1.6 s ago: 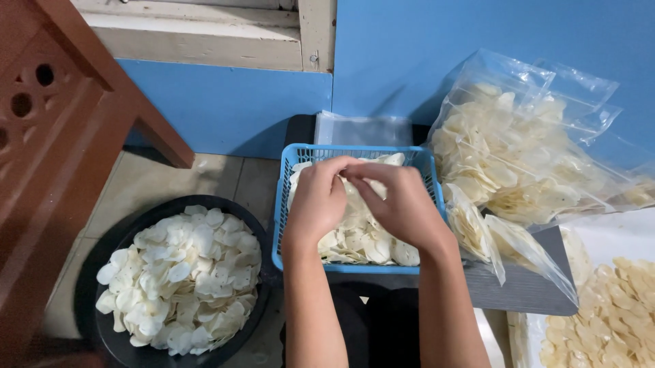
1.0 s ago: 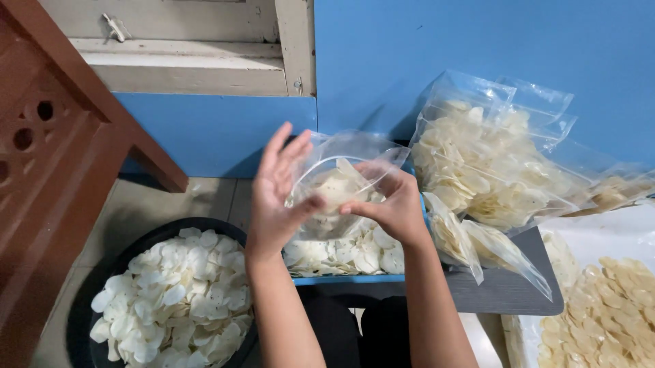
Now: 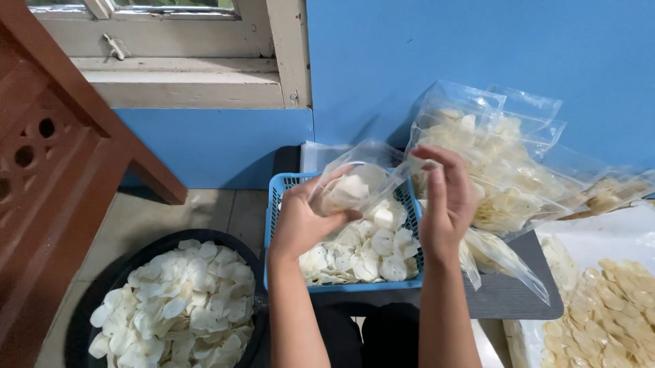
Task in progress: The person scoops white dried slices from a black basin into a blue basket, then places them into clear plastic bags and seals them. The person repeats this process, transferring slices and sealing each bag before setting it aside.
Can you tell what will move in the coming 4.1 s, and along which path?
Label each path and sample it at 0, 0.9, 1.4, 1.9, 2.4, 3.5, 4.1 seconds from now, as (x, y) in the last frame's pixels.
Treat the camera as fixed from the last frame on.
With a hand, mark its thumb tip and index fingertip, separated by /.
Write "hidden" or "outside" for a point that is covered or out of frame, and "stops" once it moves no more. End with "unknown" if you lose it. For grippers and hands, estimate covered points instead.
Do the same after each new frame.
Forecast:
clear zip bag of white slices: (353, 186) (357, 201) (363, 204) (363, 203) (374, 223) (370, 221) (367, 218)
left hand: (366, 220)/(351, 172) (364, 225)/(365, 181) (375, 228)/(371, 181) (363, 229)/(365, 183) (367, 249)/(380, 202) (368, 249)/(373, 199) (364, 243)/(354, 214)
right hand: (433, 166)/(417, 144) (381, 198)/(354, 197) (394, 187)/(372, 194) (413, 179)/(383, 181) (399, 223)/(394, 214) (392, 205)/(392, 204) (389, 197)/(386, 193)

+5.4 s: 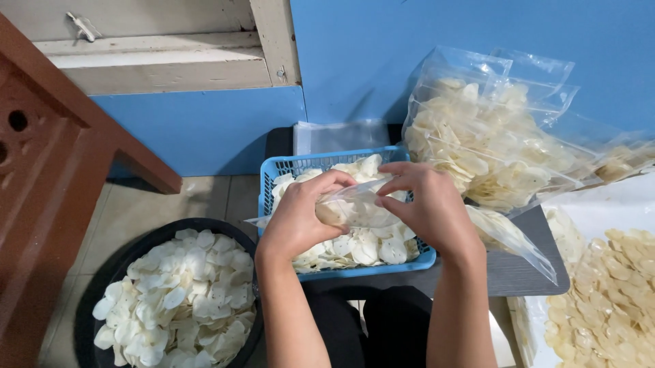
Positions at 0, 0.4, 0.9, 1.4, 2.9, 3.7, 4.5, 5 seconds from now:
clear zip bag of white slices: (356, 208) (359, 214) (352, 207) (335, 196) (335, 197) (335, 207) (335, 210) (341, 205)
white dried slice: hidden hidden hidden hidden (360, 158) (336, 188) hidden hidden
left hand: (346, 233)/(356, 188) (353, 243)/(364, 192) (348, 242)/(355, 179) (340, 224)/(327, 168) (326, 229)/(324, 177) (335, 236)/(333, 174) (341, 235)/(338, 172) (333, 226)/(331, 175)
right hand: (383, 199)/(375, 196) (370, 194)/(370, 193) (369, 181)/(343, 187) (423, 137)/(387, 142) (364, 151)/(364, 150) (350, 182)/(350, 193) (336, 177)/(343, 185) (338, 178)/(332, 174)

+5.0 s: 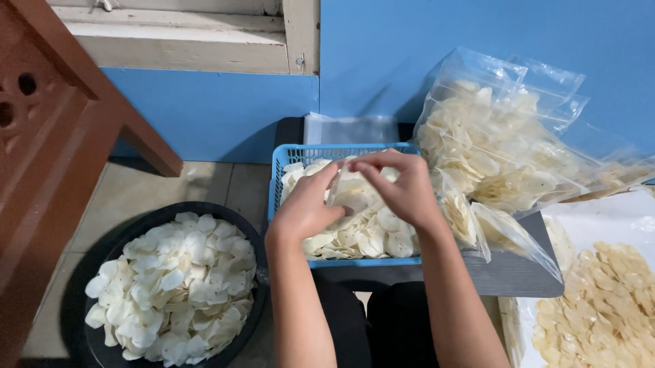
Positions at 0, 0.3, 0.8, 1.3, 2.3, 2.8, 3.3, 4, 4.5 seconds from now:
clear zip bag of white slices: (354, 196) (352, 193) (347, 188) (344, 189) (346, 200) (345, 199) (346, 198) (341, 207) (340, 204)
white dried slice: hidden hidden hidden (384, 177) (354, 192) hidden hidden hidden hidden
left hand: (346, 217)/(346, 166) (341, 210)/(340, 160) (327, 182)/(345, 153) (321, 178)/(338, 158) (343, 196)/(354, 174) (341, 196)/(351, 185) (336, 190)/(350, 182) (329, 183)/(349, 162) (329, 183)/(349, 158)
right hand: (354, 169)/(349, 165) (402, 151)/(390, 142) (381, 190)/(377, 187) (381, 183)/(379, 179) (362, 181)/(343, 187) (357, 172)/(355, 190) (365, 184)/(357, 189) (341, 184)/(347, 192) (344, 193)/(348, 208)

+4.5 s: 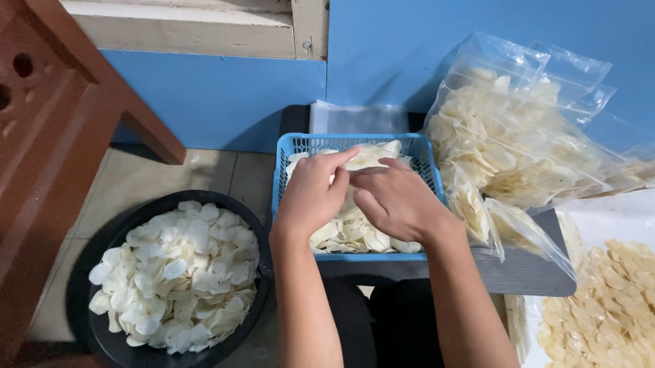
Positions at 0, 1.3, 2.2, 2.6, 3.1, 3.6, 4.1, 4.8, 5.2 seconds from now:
clear zip bag of white slices: (351, 196) (363, 180) (363, 190) (362, 188) (355, 199) (355, 199) (362, 182) stops
right hand: (356, 185)/(358, 200) (396, 180)/(397, 183) (365, 158)/(368, 161) (371, 163)/(366, 161) (349, 174)/(352, 184) (344, 171)/(363, 201) (425, 145)/(413, 130) (394, 172)/(393, 174) (402, 150)/(395, 141)

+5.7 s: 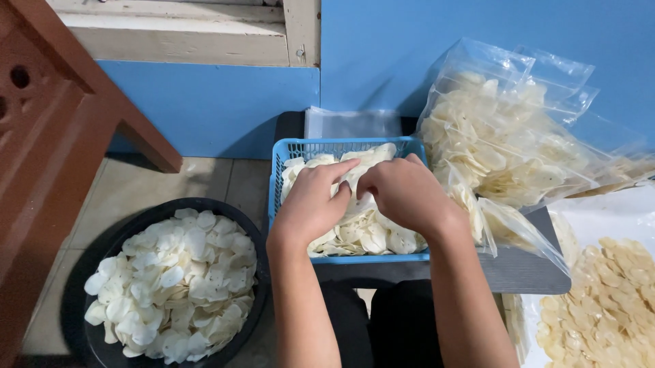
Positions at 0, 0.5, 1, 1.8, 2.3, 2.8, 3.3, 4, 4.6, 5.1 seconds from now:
left hand: (343, 188)/(361, 160) (336, 186)/(359, 157) (334, 183)/(356, 161) (333, 179)/(347, 149) (333, 182)/(351, 149) (334, 184)/(352, 150) (342, 190)/(355, 160) (336, 186)/(357, 158) (340, 187)/(358, 158) (333, 188)/(359, 159)
right hand: (379, 187)/(375, 203) (363, 177)/(355, 188) (338, 193)/(350, 187) (411, 133)/(397, 128) (390, 175)/(393, 177) (402, 143)/(399, 129) (382, 182)/(374, 189) (365, 172)/(372, 189) (345, 178)/(381, 218) (337, 180)/(378, 225)

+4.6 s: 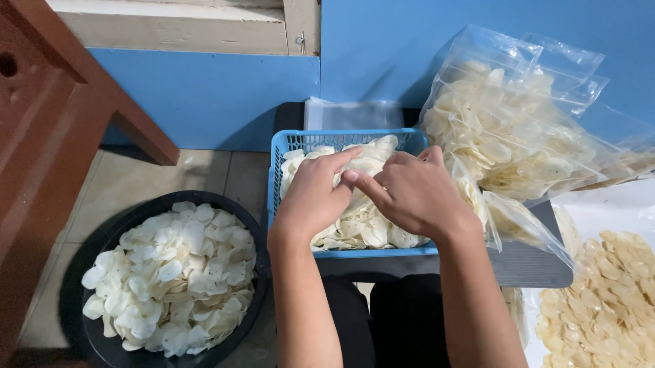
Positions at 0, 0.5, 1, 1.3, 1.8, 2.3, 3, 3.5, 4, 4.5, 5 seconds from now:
clear zip bag of white slices: (358, 191) (360, 191) (358, 192) (359, 191) (357, 191) (354, 176) (371, 168) (379, 172) (374, 176) (366, 171) (364, 169)
left hand: (345, 179)/(364, 150) (339, 180)/(365, 150) (342, 177)/(360, 144) (343, 176)/(360, 149) (344, 174)/(361, 145) (325, 159)/(341, 139) (399, 187)/(376, 101) (408, 166)/(384, 121) (400, 150)/(384, 134) (383, 148)/(366, 131) (380, 144)/(361, 129)
right hand: (351, 169)/(387, 211) (343, 171)/(383, 218) (348, 172)/(383, 219) (351, 161)/(364, 211) (345, 169)/(368, 211) (403, 123)/(370, 126) (369, 188)/(377, 140) (387, 155)/(423, 185) (399, 141)/(402, 143) (412, 132)/(416, 129) (403, 135)/(409, 127)

